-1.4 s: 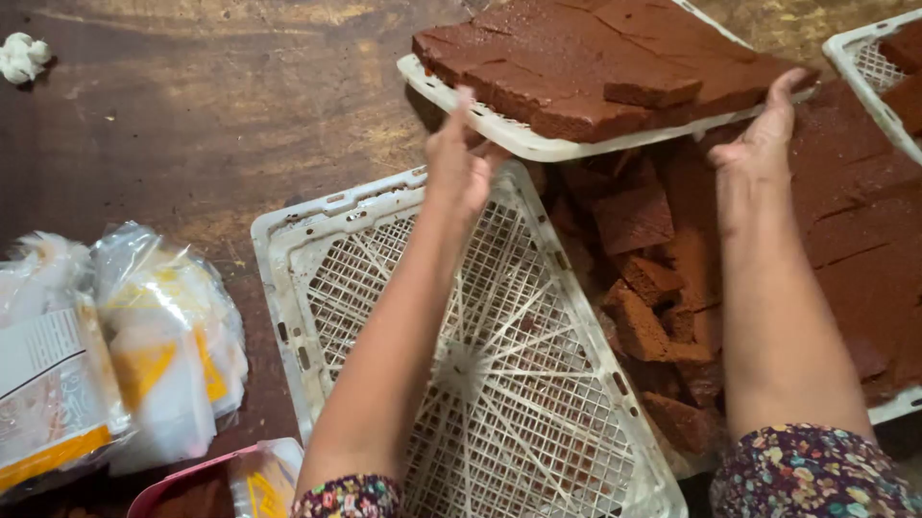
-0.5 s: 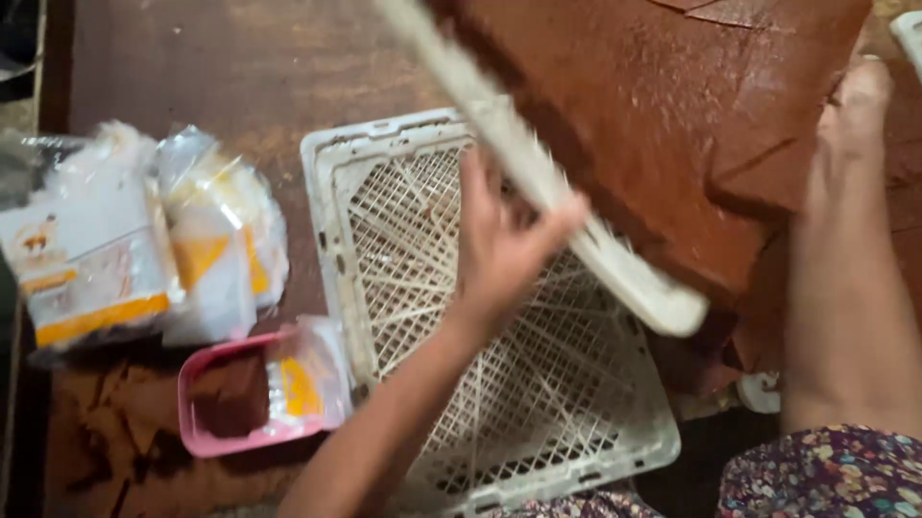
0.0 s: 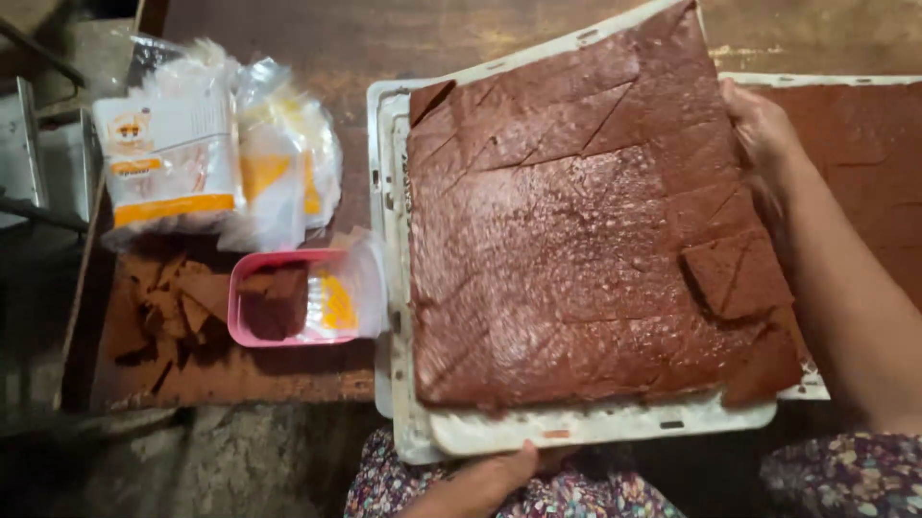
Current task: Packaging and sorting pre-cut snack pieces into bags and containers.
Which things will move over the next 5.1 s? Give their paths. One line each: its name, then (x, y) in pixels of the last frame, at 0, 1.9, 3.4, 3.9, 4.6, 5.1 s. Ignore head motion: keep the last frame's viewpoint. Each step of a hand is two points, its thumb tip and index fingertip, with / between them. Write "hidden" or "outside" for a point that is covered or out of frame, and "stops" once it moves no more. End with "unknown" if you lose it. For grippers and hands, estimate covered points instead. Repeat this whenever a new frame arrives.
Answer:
white plastic tray with brown cake slab: (583, 237) (518, 249) stops
small stack of triangular cake scraps: hidden hidden hidden hidden (429, 109) (441, 73)
clear bag with yellow print: hidden hidden (490, 299) (575, 454) hidden hidden
left hand: (566, 443)/(566, 415) (427, 454)/(416, 504) (516, 389)/(537, 323) (387, 299)/(361, 250) (402, 280)/(376, 267) (460, 152)/(419, 113)
right hand: (721, 84)/(720, 86) (495, 122)/(465, 101) (495, 377)/(499, 340) (582, 501)/(582, 496) (543, 123)/(510, 96) (457, 47)/(448, 58)

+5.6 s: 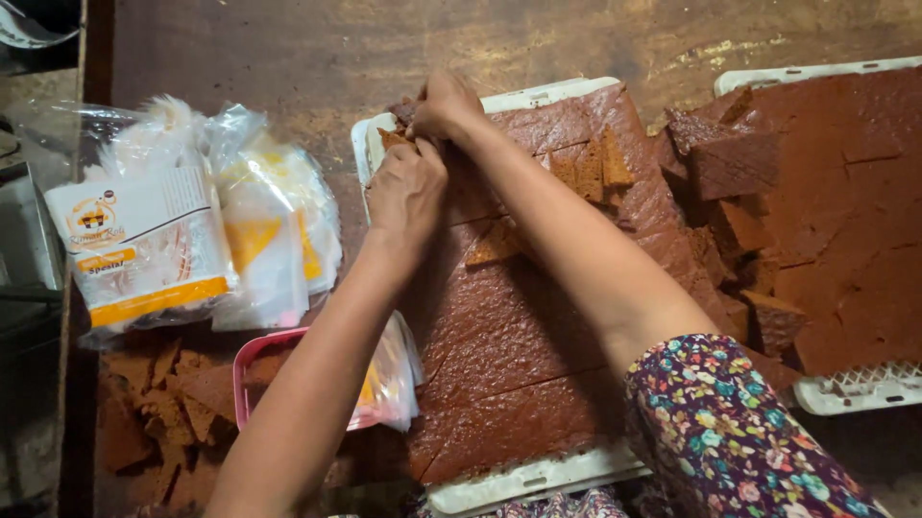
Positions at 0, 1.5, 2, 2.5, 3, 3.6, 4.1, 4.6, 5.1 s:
bunch of thin cake trimmings: (545, 209) (560, 219) (570, 208) (557, 213) (556, 207) (96, 379) (133, 394) (131, 399) (148, 442)
left hand: (410, 160)/(416, 156) (471, 255)/(452, 231) (539, 254)/(504, 218) (550, 257)/(521, 197) (535, 240)/(524, 195) (108, 425)/(72, 377) (66, 448)/outside (85, 385)/(76, 361) outside/(155, 512)
right hand: (397, 119)/(418, 111) (603, 171)/(641, 189) (578, 198)/(613, 153) (555, 220)/(572, 192) (539, 212)/(540, 187) (75, 407)/(84, 371) (190, 378)/(201, 343) (223, 354)/(158, 345) (544, 301)/(504, 267)

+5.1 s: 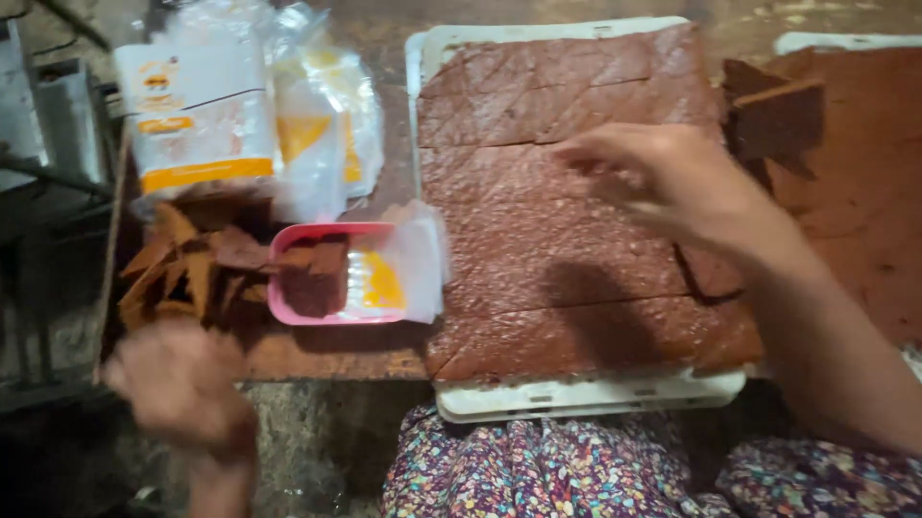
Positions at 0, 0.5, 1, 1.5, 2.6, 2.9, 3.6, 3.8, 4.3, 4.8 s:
triangular cake piece: hidden (733, 245) (816, 225) (642, 236) (671, 253) (613, 285) (623, 196) stops
thin dark cake slice: hidden hidden hidden hidden hidden hidden hidden hidden (571, 210) (645, 206)
clear bag with yellow print: hidden hidden hidden hidden (406, 264) (452, 254) (310, 342) (290, 348) (311, 323) (340, 306)
left hand: (185, 355)/(193, 350) (455, 443)/(447, 440) (430, 284)/(405, 246) (383, 276)/(375, 263) (407, 318)/(427, 284) (465, 299)/(478, 257) (312, 382)/(322, 354) (301, 388)/(306, 359) (315, 359)/(324, 338) (347, 353)/(355, 327)
right hand: (587, 193)/(552, 155) (690, 278)/(761, 235) (794, 265)/(800, 203) (631, 252)/(637, 221) (664, 260)/(678, 212) (618, 283)/(621, 242) (180, 230)/(173, 231) (178, 229)/(190, 248) (540, 149)/(544, 169) (614, 172)/(616, 175)

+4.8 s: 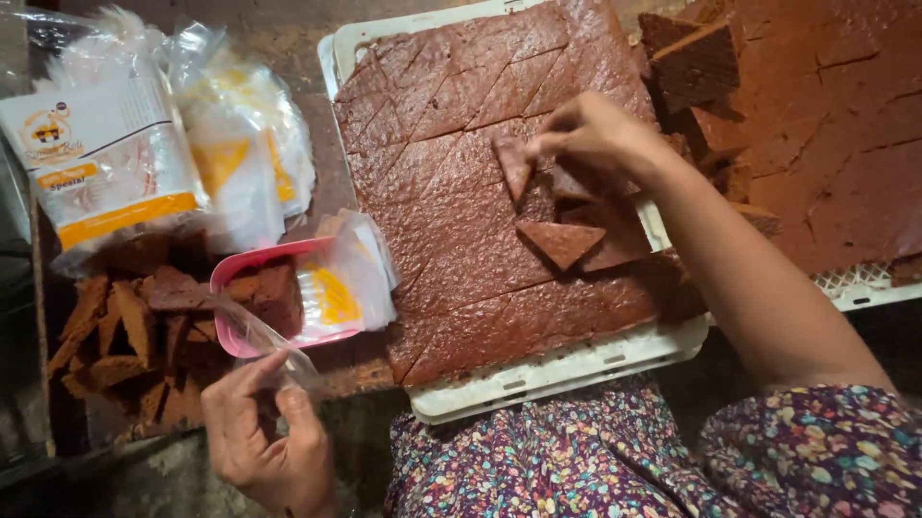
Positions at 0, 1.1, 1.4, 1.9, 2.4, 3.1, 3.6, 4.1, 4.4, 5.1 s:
triangular cake piece: (513, 167) (513, 167) (513, 167) (513, 167) (513, 167) (524, 134) (483, 153) (457, 192) (479, 163) (466, 209)
thin dark cake slice: (568, 178) (549, 196) (554, 202) (539, 155) (529, 158) (539, 186) (463, 231) (463, 231) (463, 231) (450, 205)
clear bag with yellow print: (262, 338) (275, 322) (278, 311) (288, 308) (296, 299) (291, 300) (288, 298) (281, 307) (287, 301) (314, 290)
left hand: (279, 385)/(282, 356) (297, 369)/(300, 339) (303, 361)/(312, 333) (314, 364)/(321, 333) (320, 359)/(327, 328) (316, 355)/(324, 326) (313, 356)/(319, 327) (308, 360)/(315, 333) (320, 357)/(323, 328) (329, 347)/(333, 313)
right hand: (532, 150)/(536, 152) (523, 176)/(515, 167) (527, 175)/(524, 163) (537, 178)/(550, 129) (525, 166)/(535, 131) (522, 176)/(538, 153) (506, 192)/(497, 181) (504, 220)/(496, 205) (506, 180)/(487, 158) (481, 222)/(453, 200)

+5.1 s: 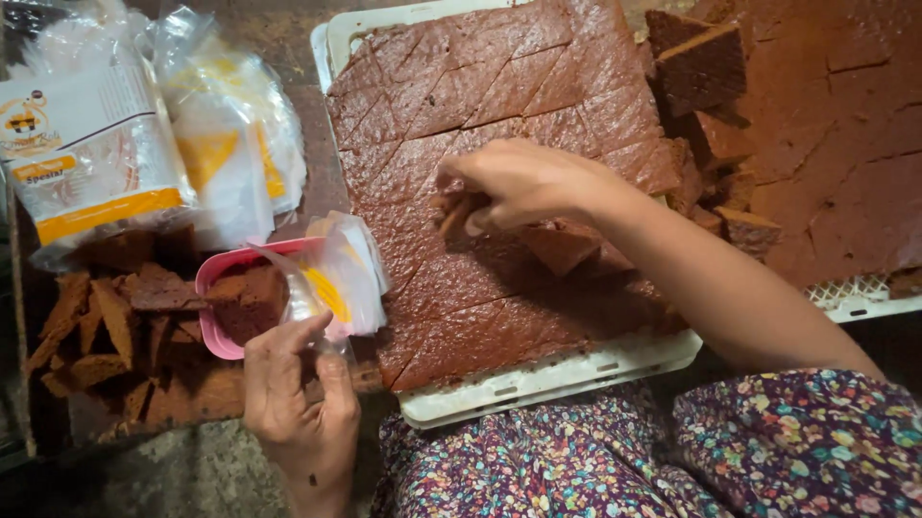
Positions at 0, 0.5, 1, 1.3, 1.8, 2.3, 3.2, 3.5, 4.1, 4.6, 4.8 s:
triangular cake piece: (461, 216) (476, 193) (515, 282) (522, 277) (488, 207) hidden hidden hidden hidden hidden hidden
thin dark cake slice: (447, 204) (468, 188) (503, 304) hidden hidden hidden hidden hidden hidden hidden hidden
clear bag with yellow print: (303, 291) (331, 280) (402, 234) (435, 235) (493, 202) hidden hidden hidden hidden hidden hidden
triangular cake piece: (559, 250) (559, 250) (559, 250) (559, 250) (559, 250) (559, 250) (523, 240) hidden hidden hidden hidden
clear bag with yellow print: hidden hidden hidden hidden hidden (333, 270) (527, 236) hidden hidden hidden hidden
triangular cake piece: hidden hidden hidden hidden hidden (635, 244) (635, 244) (635, 244) (612, 213) (622, 211) (565, 327)
clear bag with yellow print: hidden hidden hidden hidden hidden hidden hidden hidden (333, 285) (334, 270) (394, 239)
left hand: (317, 349)/(321, 315) (352, 324)/(355, 297) (457, 290)/(460, 211) (494, 291)/(499, 217) (558, 311)/(593, 271) (346, 296)/(334, 260) (564, 332)/(567, 295) (384, 285)/(343, 238) (329, 301)/(321, 295) (332, 333)/(344, 279) (440, 313)/(442, 255)
right hand: (478, 221)/(450, 198) (472, 213)/(492, 191) (554, 262)/(528, 248) (525, 287)/(524, 248) (514, 278)/(495, 245) (554, 192)/(593, 151) (523, 281)/(555, 232) (662, 125)/(697, 123) (616, 234)/(622, 199) (620, 246)/(639, 210) (593, 336)/(564, 303)

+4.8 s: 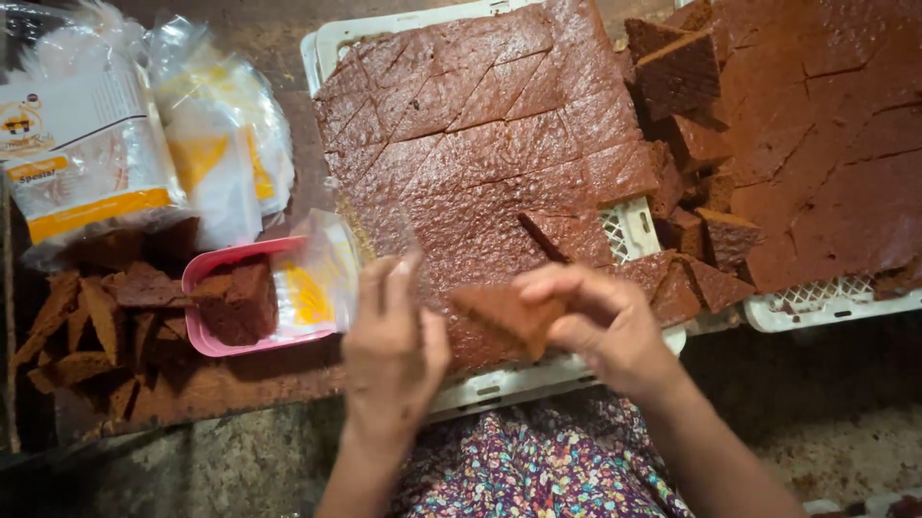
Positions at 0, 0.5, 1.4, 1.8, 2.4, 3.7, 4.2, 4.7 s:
triangular cake piece: (511, 314) (503, 246) hidden hidden hidden hidden hidden hidden
clear bag with yellow print: (367, 237) (508, 247) hidden hidden hidden hidden hidden hidden
triangular cake piece: (562, 237) (533, 255) (495, 278) (494, 288) (656, 107) hidden hidden hidden
clear bag with yellow print: hidden hidden (308, 274) (339, 246) (657, 104) hidden hidden hidden
triangular cake piece: hidden hidden hidden hidden hidden (492, 196) (470, 305) (528, 31)
clear bag with yellow print: hidden hidden hidden hidden hidden (302, 267) (365, 238) (526, 34)
left hand: (414, 311)/(413, 253) (539, 337)/(564, 308) (333, 312)/(336, 267) (393, 311)/(387, 235) (369, 283)/(353, 278) (312, 284)/(313, 281) (401, 300)/(407, 234) (362, 279)/(346, 258)
right hand: (555, 329)/(530, 298) (519, 268)/(511, 219) (506, 281)/(511, 244) (495, 315)/(497, 260) (623, 171)/(637, 145) (499, 221)/(499, 172) (497, 328)/(478, 276) (539, 84)/(550, 80)

